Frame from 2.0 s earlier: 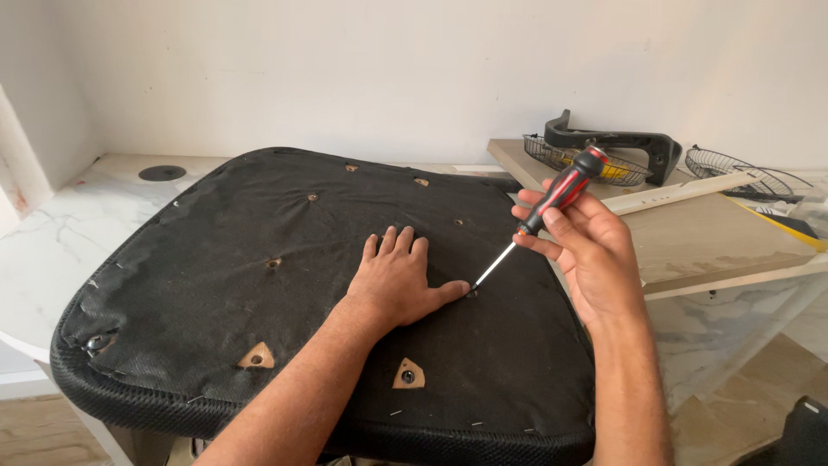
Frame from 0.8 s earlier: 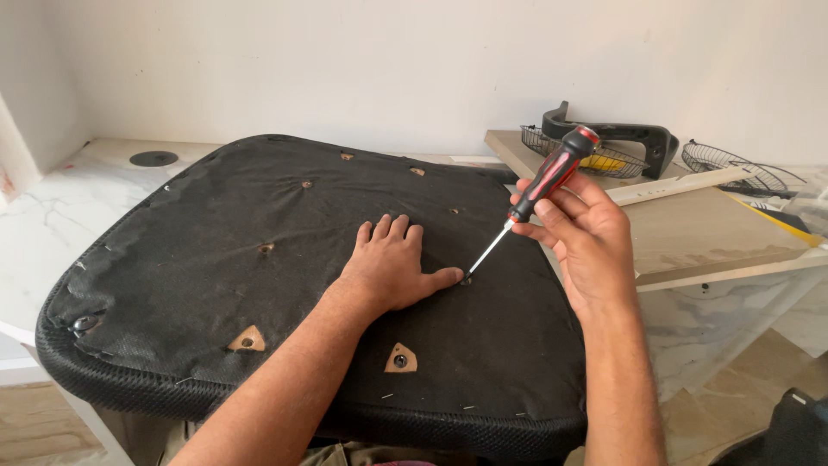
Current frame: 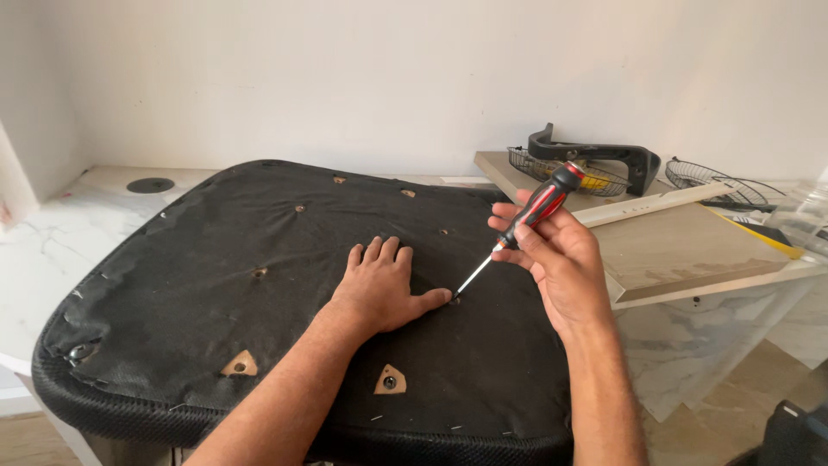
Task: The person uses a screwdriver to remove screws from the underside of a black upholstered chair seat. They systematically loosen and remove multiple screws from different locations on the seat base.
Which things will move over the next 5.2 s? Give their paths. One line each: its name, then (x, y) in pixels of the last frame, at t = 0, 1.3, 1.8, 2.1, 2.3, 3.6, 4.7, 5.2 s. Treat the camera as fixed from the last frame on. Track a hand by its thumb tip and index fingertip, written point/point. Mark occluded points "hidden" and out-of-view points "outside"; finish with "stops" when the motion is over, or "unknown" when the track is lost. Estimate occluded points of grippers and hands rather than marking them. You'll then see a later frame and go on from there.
red and black screwdriver: (533, 215) (531, 211) (520, 211) (522, 212) (520, 209) (516, 207) (546, 204) (484, 247)
left hand: (448, 297)/(401, 250) (445, 297)/(401, 258) (442, 306)/(403, 255) (445, 304)/(405, 249) (445, 301)/(405, 245) (440, 301)/(405, 248) (396, 347)/(373, 294) (388, 380)/(372, 299)
right hand: (521, 227)/(520, 198) (524, 215)/(520, 188) (511, 219)/(505, 193) (512, 214)/(508, 193) (514, 211)/(510, 191) (507, 217)/(501, 190) (515, 215)/(524, 195) (462, 256)/(457, 223)

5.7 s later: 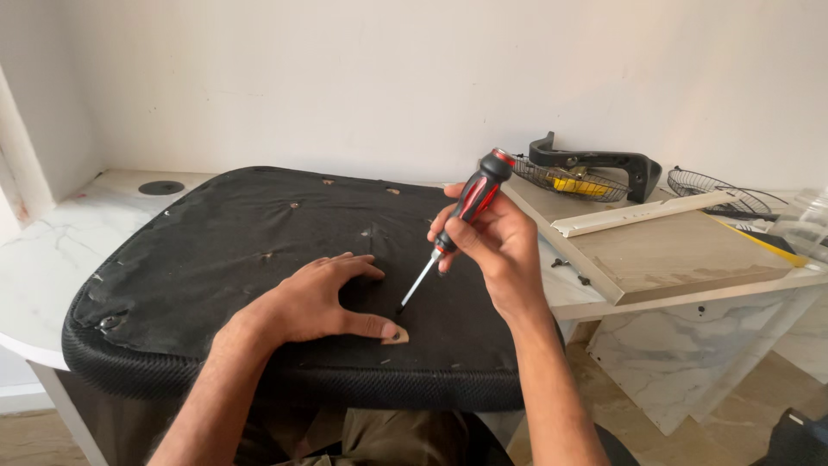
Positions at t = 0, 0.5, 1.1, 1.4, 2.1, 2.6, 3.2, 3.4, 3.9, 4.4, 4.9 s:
red and black screwdriver: (468, 210) (465, 209) (472, 217) (463, 211) (468, 219) (457, 216) (478, 225) (486, 228) (496, 239) (471, 217) (463, 208)
left hand: (391, 339)/(374, 279) (392, 323)/(374, 273) (395, 330)/(376, 278) (393, 330)/(375, 280) (397, 332)/(379, 282) (404, 335)/(400, 321) (400, 330)/(393, 321) stops
right hand: (449, 219)/(445, 195) (451, 214)/(445, 196) (456, 223)/(453, 194) (460, 232)/(448, 196) (453, 230)/(452, 209) (445, 234)/(449, 207) (474, 244)/(458, 217) (465, 243)/(469, 236) (468, 247)/(472, 238) (443, 227)/(455, 217) (443, 233)/(440, 201)

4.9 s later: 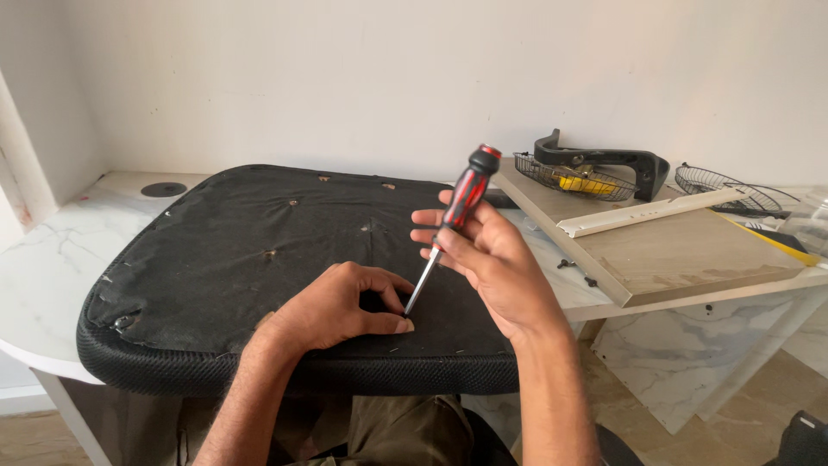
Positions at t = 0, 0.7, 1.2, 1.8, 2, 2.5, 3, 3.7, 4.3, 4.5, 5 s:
red and black screwdriver: (462, 207) (465, 210) (466, 213) (463, 215) (469, 212) (455, 214) (473, 213) stops
right hand: (442, 231)/(439, 200) (444, 248)/(438, 212) (433, 242)/(446, 222) (434, 248)/(434, 216) (441, 245)/(445, 199) (428, 247)/(435, 209) (444, 247)/(448, 211) (444, 244)/(448, 208) (446, 243)/(463, 210) (436, 244)/(447, 209) (443, 246)/(455, 206)

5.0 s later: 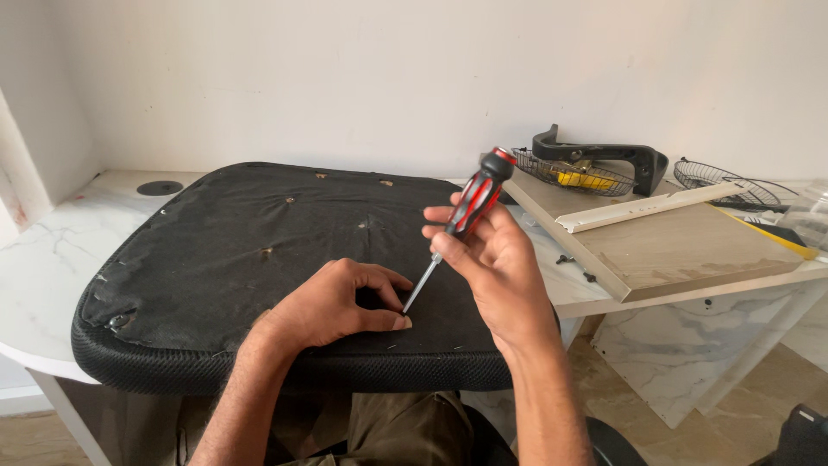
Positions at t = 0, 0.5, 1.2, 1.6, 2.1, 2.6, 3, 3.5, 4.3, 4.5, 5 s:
red and black screwdriver: (472, 208) (477, 217) (481, 219) (478, 221) (496, 229) (484, 225) (483, 226) (509, 203) (551, 296) (580, 276) (569, 232)
black upholstered chair seat: (321, 269) (321, 269) (321, 269) (321, 269) (321, 269) (321, 269) (321, 269) (321, 269) (317, 266) (341, 270) (377, 285)
left hand: (402, 326)/(395, 318) (402, 326)/(396, 317) (403, 327)/(395, 318) (401, 327)/(395, 318) (399, 326)/(397, 317) (401, 325)/(397, 316) (400, 326)/(394, 317) (386, 312)/(388, 299) (122, 262)/(146, 249) (148, 276)/(171, 257) (238, 294)/(223, 283)
right hand: (441, 242)/(454, 203) (437, 239)/(447, 213) (444, 243)/(444, 213) (449, 240)/(453, 215) (462, 237)/(472, 217) (449, 249)/(447, 221) (451, 242)/(455, 219) (489, 217)/(475, 203) (530, 266)/(544, 296) (559, 256)/(575, 280) (547, 245)/(569, 249)

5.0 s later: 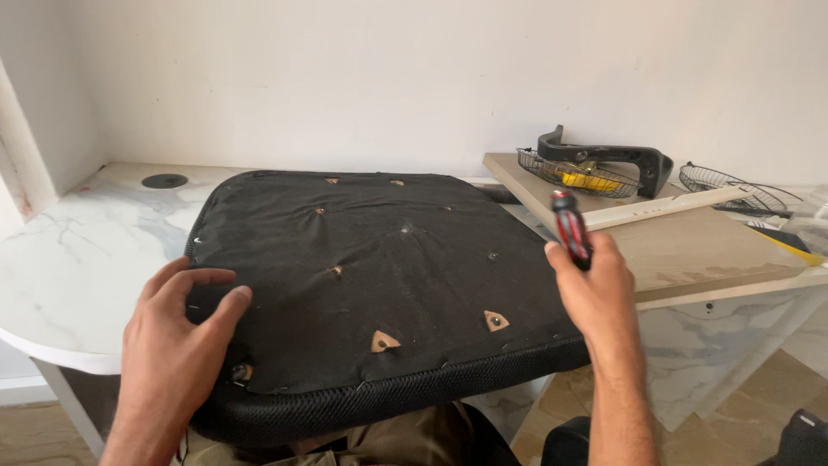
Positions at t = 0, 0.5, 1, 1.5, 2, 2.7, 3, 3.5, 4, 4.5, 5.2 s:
red and black screwdriver: (572, 233) (492, 213) (341, 233) (313, 229) (319, 230) (305, 236) (296, 239) (319, 240) (345, 248) (351, 256) (379, 254)
left hand: (242, 295)/(226, 283) (234, 342)/(241, 344) (218, 380)/(231, 364) (246, 374)/(241, 367) (246, 374)/(252, 362) (250, 376)/(255, 364) (252, 376)/(245, 372) (254, 374)/(236, 378) (242, 378)/(237, 375) (250, 380)/(234, 385) (264, 381)/(267, 374)
right hand: (551, 245)/(571, 250) (472, 220)/(466, 206) (323, 252)/(310, 240) (293, 257)/(281, 222) (276, 256)/(291, 237) (258, 282)/(278, 244) (270, 280)/(276, 243) (289, 278)/(301, 234) (309, 276)/(325, 227) (316, 287)/(333, 237) (346, 278)/(366, 229)

